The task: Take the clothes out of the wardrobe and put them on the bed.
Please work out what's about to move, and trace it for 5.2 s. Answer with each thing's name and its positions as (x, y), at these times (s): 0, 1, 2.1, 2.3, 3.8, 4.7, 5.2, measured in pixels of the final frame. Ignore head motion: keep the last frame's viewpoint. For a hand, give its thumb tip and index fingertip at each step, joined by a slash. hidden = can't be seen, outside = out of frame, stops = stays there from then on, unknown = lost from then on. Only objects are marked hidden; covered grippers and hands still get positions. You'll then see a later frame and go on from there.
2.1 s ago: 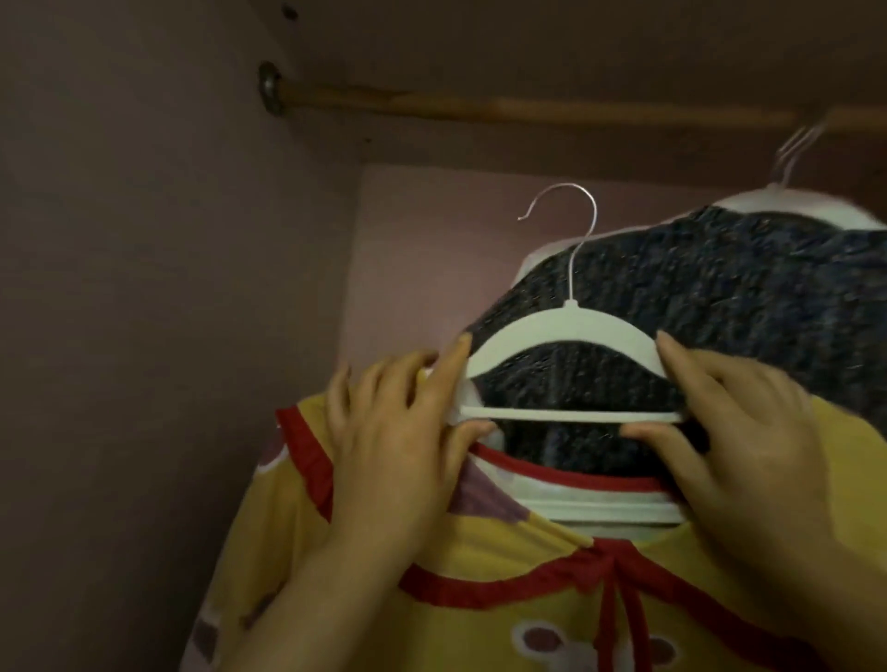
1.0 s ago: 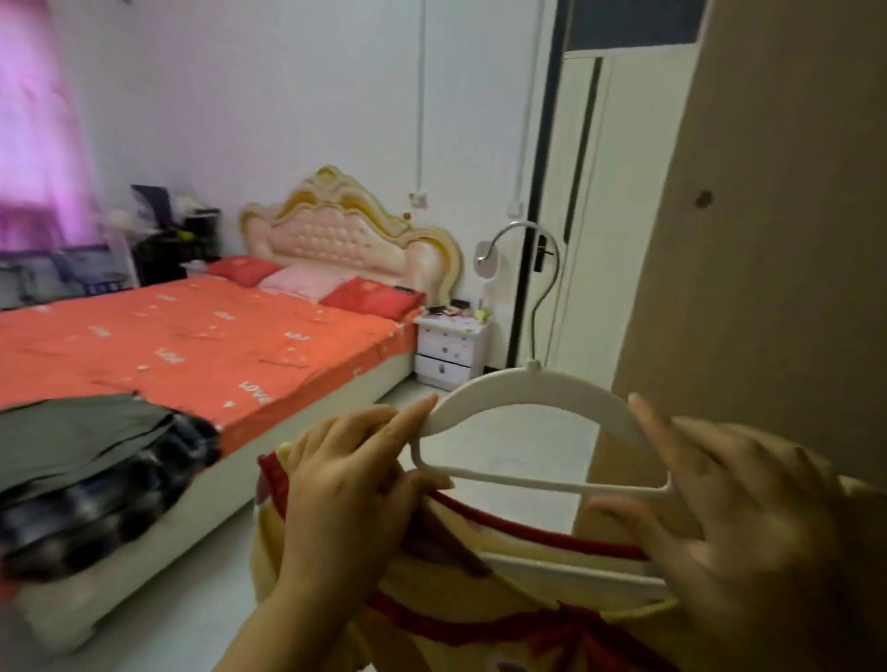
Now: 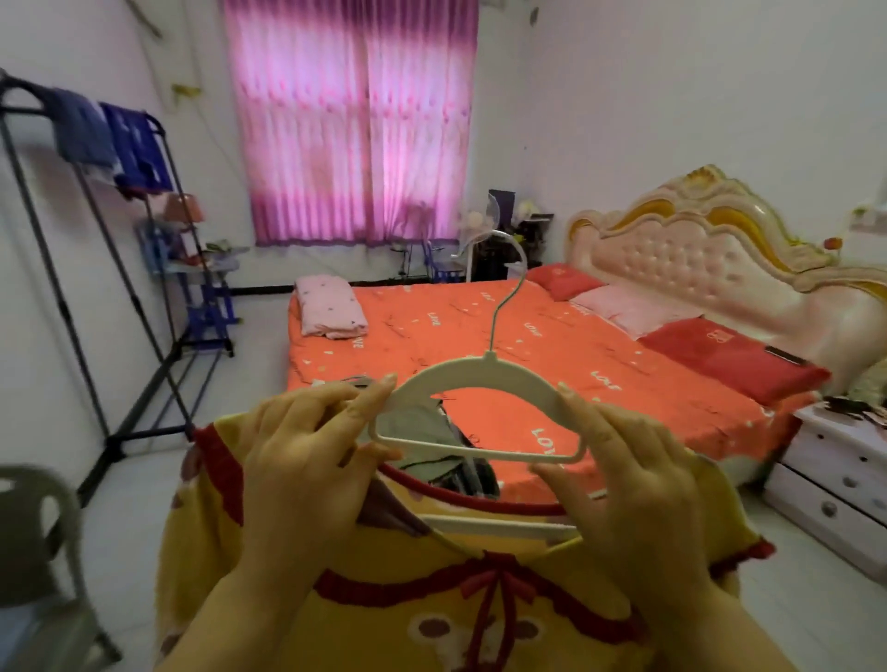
yellow top with red trim on a hanger: (471, 623) (382, 310) (376, 332) (376, 338) hidden hidden hidden
left hand: (388, 428)/(381, 369) (354, 282)/(349, 260) (354, 351)/(345, 341) (355, 364)/(344, 357) unknown
right hand: (539, 456)/(570, 383) (411, 277)/(420, 258) (385, 354)/(383, 346) (382, 362)/(381, 355) unknown

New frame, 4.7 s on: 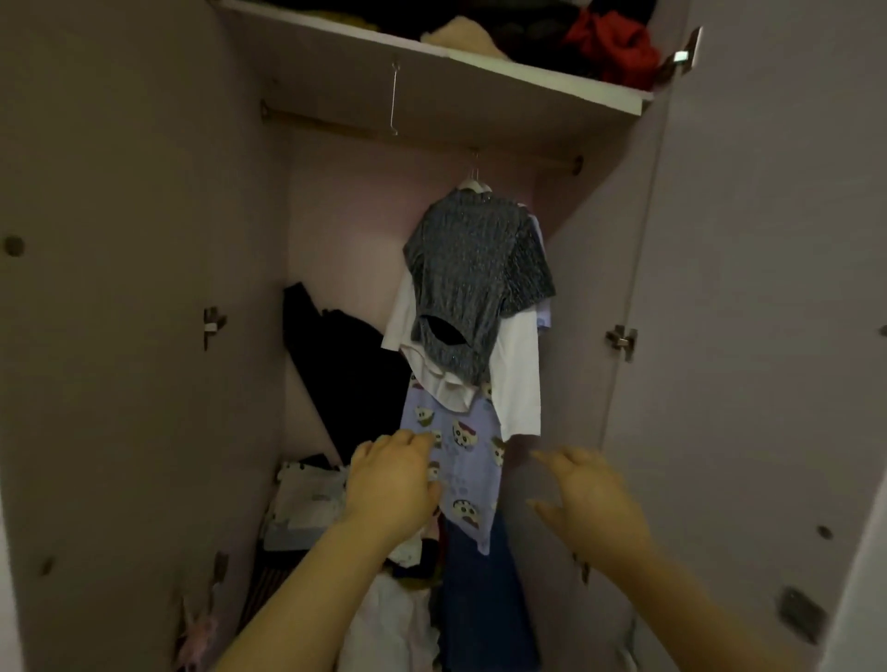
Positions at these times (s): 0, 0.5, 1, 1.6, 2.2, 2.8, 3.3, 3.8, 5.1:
dark grey glittery top on a hanger: (471, 284) (471, 284) (471, 284) (472, 264) (452, 295) (406, 404) (306, 640) hidden hidden
left hand: (445, 466)/(439, 426) (455, 321)/(446, 294) (458, 250)/(447, 228) (459, 214)/(452, 190) (445, 250)/(433, 221) (379, 371)/(344, 344) (148, 658)/outside unknown
right hand: (524, 487)/(520, 440) (481, 326)/(482, 296) (476, 232)/(474, 205) (479, 214)/(489, 185) (469, 255)/(480, 232) (408, 356)/(403, 328) (235, 538)/(213, 445) unknown

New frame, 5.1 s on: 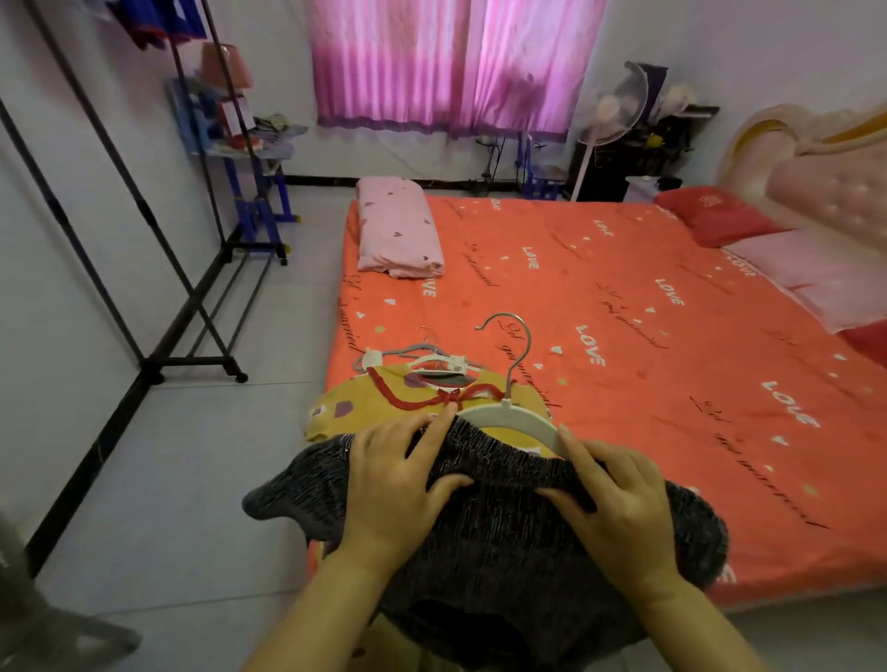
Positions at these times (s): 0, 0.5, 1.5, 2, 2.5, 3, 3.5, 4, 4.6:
dark grey glittery top on a hanger: (485, 561) (470, 501) (480, 490) (501, 489) stops
left hand: (464, 477)/(445, 407) (446, 397)/(430, 355) (499, 406)/(495, 379) (714, 639)/(740, 605) unknown
right hand: (540, 481)/(564, 427) (496, 395)/(505, 355) (550, 428)/(565, 399) outside unknown

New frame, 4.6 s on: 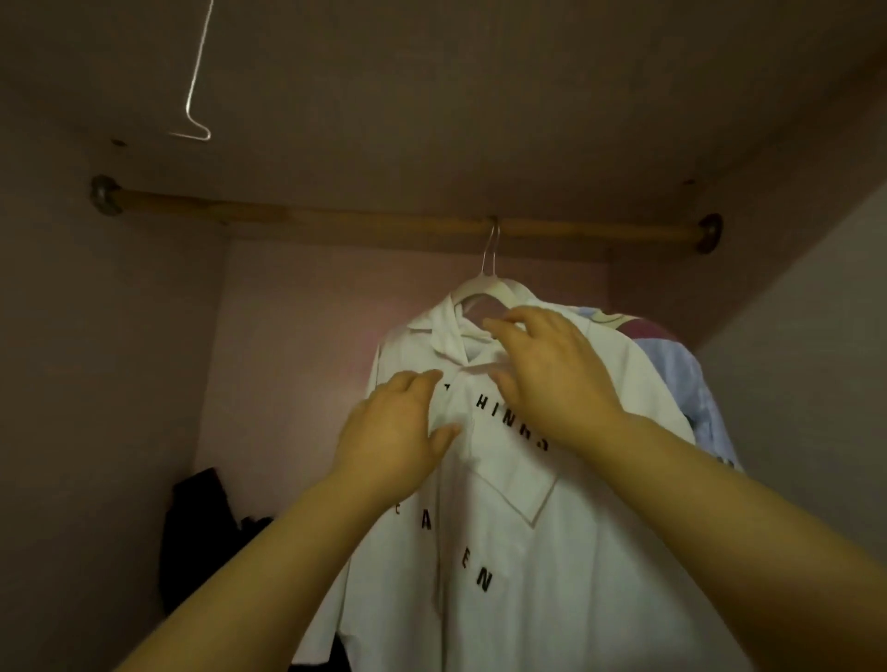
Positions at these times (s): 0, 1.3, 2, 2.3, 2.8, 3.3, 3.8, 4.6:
white lettered shirt on a hanger: (492, 520) outside hidden hidden hidden hidden hidden hidden
left hand: (462, 412)/(440, 354) outside/(104, 603) unknown
right hand: (488, 364)/(483, 310) (224, 606)/(215, 544) unknown

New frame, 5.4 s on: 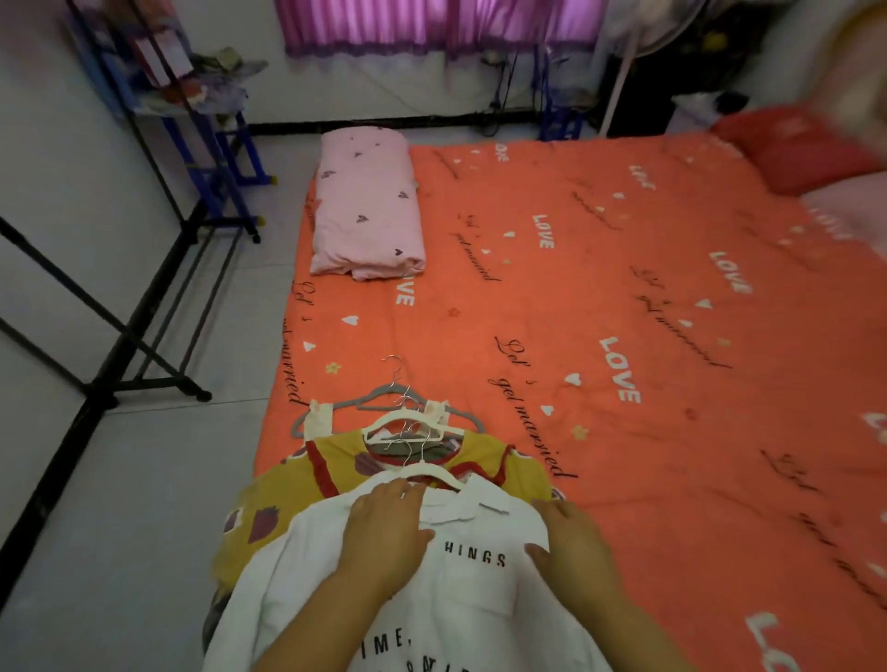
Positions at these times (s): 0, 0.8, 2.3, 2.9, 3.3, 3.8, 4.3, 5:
white lettered shirt on a hanger: (437, 610) outside stops

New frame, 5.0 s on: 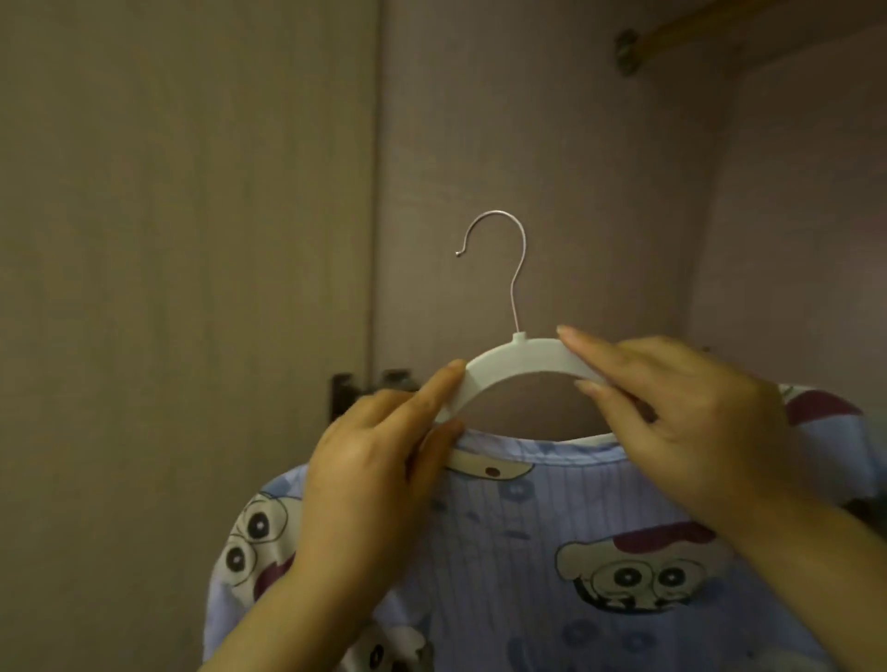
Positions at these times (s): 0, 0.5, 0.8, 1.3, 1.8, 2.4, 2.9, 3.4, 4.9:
lavender cartoon nightshirt on a hanger: (554, 582) outside outside hidden hidden hidden outside outside hidden
left hand: (454, 416)/(456, 352) outside unknown
right hand: (588, 377)/(572, 325) outside unknown

